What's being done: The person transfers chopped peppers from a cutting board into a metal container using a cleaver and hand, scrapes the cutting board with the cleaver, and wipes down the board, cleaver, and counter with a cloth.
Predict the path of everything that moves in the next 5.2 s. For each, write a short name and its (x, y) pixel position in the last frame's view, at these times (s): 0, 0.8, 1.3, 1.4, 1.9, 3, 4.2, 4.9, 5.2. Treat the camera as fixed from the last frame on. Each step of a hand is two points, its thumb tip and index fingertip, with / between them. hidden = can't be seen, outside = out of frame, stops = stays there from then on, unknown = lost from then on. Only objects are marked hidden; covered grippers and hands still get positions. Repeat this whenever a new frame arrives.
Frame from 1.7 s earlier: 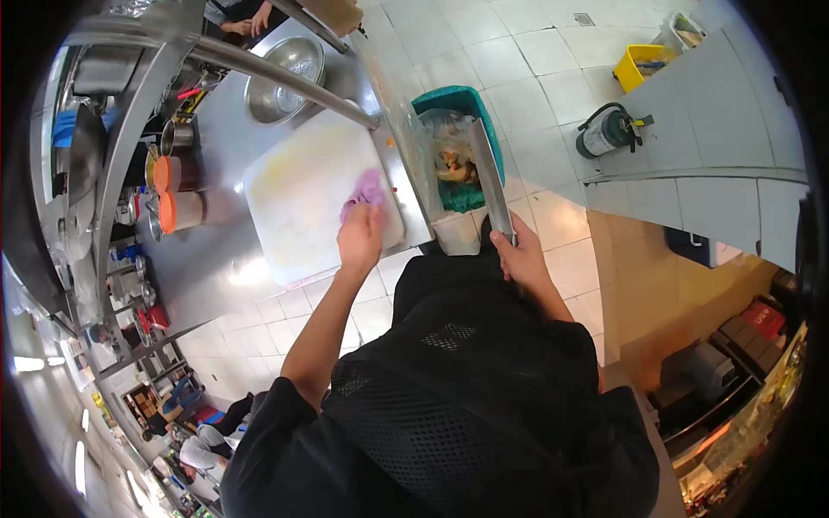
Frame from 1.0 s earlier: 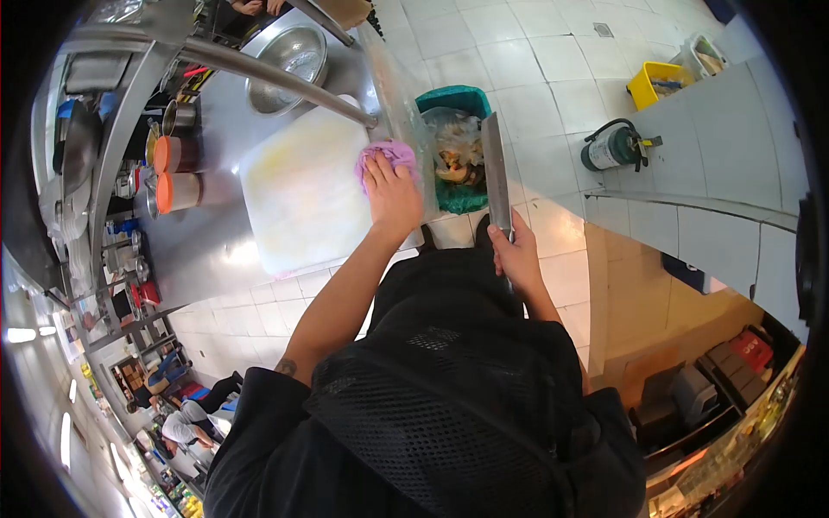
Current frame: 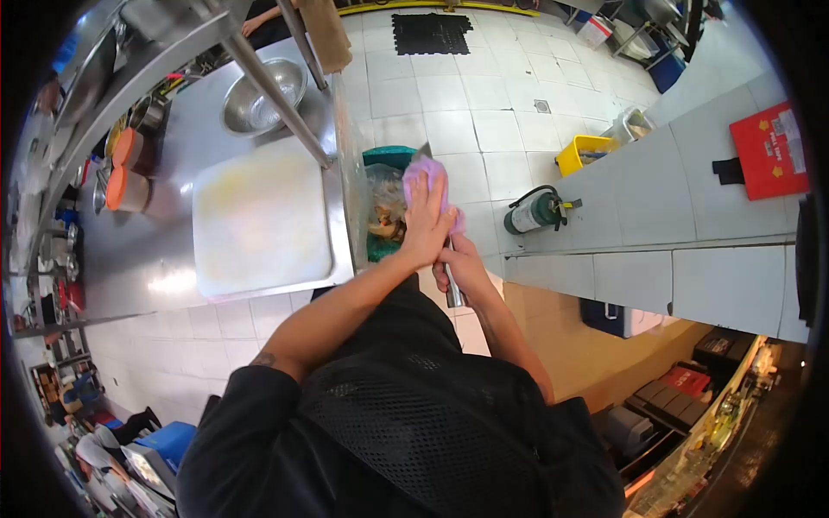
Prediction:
purple cloth: (427, 188) (363, 125) (351, 124) (363, 130) (358, 265) (205, 347) (117, 333) (157, 324) (180, 318)
steel cleaver: (438, 218) (460, 201) (446, 165) (443, 157) (437, 153) (205, 258) (249, 213) (179, 284) (183, 292)
left hand: (452, 205)/(438, 168) (330, 103)/(364, 90) (326, 62)/(385, 63) (333, 67)/(394, 72) (320, 216)/(357, 230) (190, 353)/(183, 335) (103, 329)/(105, 316) (136, 316)/(137, 310) (177, 312)/(177, 320)
right hand: (436, 250)/(433, 235) (482, 288)/(456, 256) (457, 225)/(441, 217) (453, 211)/(438, 204) (436, 167)/(435, 177) (226, 299)/(207, 290) (255, 283)/(241, 259) (199, 322)/(181, 310) (201, 330)/(187, 320)

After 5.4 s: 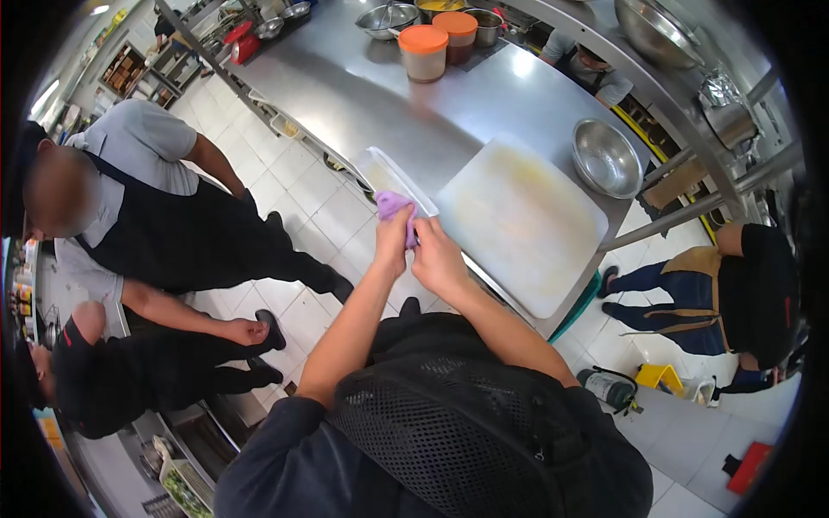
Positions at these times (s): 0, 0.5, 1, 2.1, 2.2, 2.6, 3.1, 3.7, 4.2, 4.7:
purple cloth: (396, 212) (363, 176) (357, 182) (461, 237) (472, 235) (487, 218) (498, 200) (543, 125) (452, 177) (539, 287)
steel cleaver: (408, 190) (423, 218) (503, 170) (548, 236) stops
left hand: (412, 202)/(412, 206) (352, 161)/(352, 163) (320, 167)/(352, 158) (453, 234)/(454, 220) (457, 223)/(458, 202) (476, 245)/(487, 228) (483, 189)/(477, 179) (433, 208)/(427, 196) (431, 209)/(431, 204) (433, 208)/(432, 204)
right hand: (418, 246)/(416, 226) (448, 270)/(438, 245) (529, 216)/(511, 201) (515, 225)/(495, 216) (506, 221)/(464, 215) (518, 207)/(490, 196) (518, 191)/(505, 181) (541, 135)/(542, 121) (461, 185)/(453, 175) (542, 278)/(538, 274)

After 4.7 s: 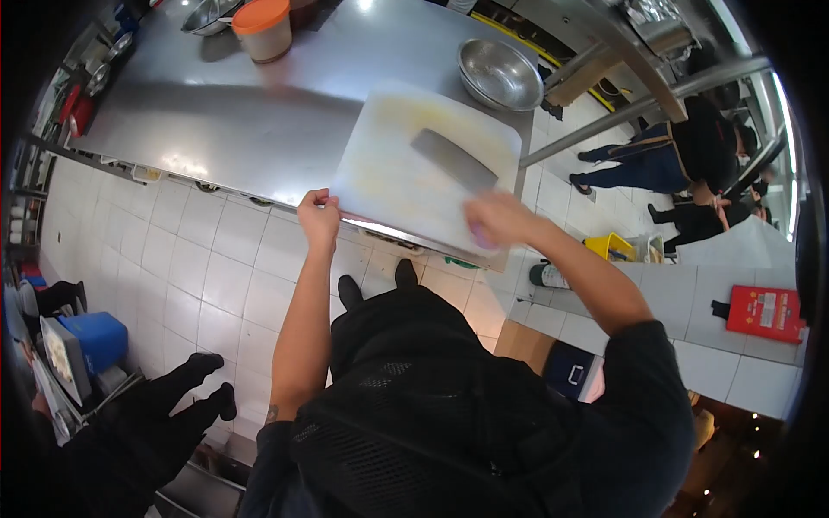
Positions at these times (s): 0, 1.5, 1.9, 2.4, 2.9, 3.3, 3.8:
purple cloth: (482, 233) (522, 180) (513, 338) (428, 89) (573, 271) (446, 138) (278, 222)
steel cleaver: (464, 167) (458, 173) (417, 169) (407, 178) (424, 164) (410, 152) (410, 152)
left hand: (334, 194)/(331, 190) (482, 217)/(494, 210) (436, 223)/(450, 210) (433, 225)/(445, 208) (455, 205)/(468, 185) (431, 205)/(434, 184) (337, 418)/(339, 413)
right hand: (481, 223)/(475, 220) (526, 192)/(524, 177) (517, 319)/(507, 317) (447, 96)/(433, 84) (574, 260)/(568, 258) (454, 138)/(445, 116) (298, 216)/(284, 213)

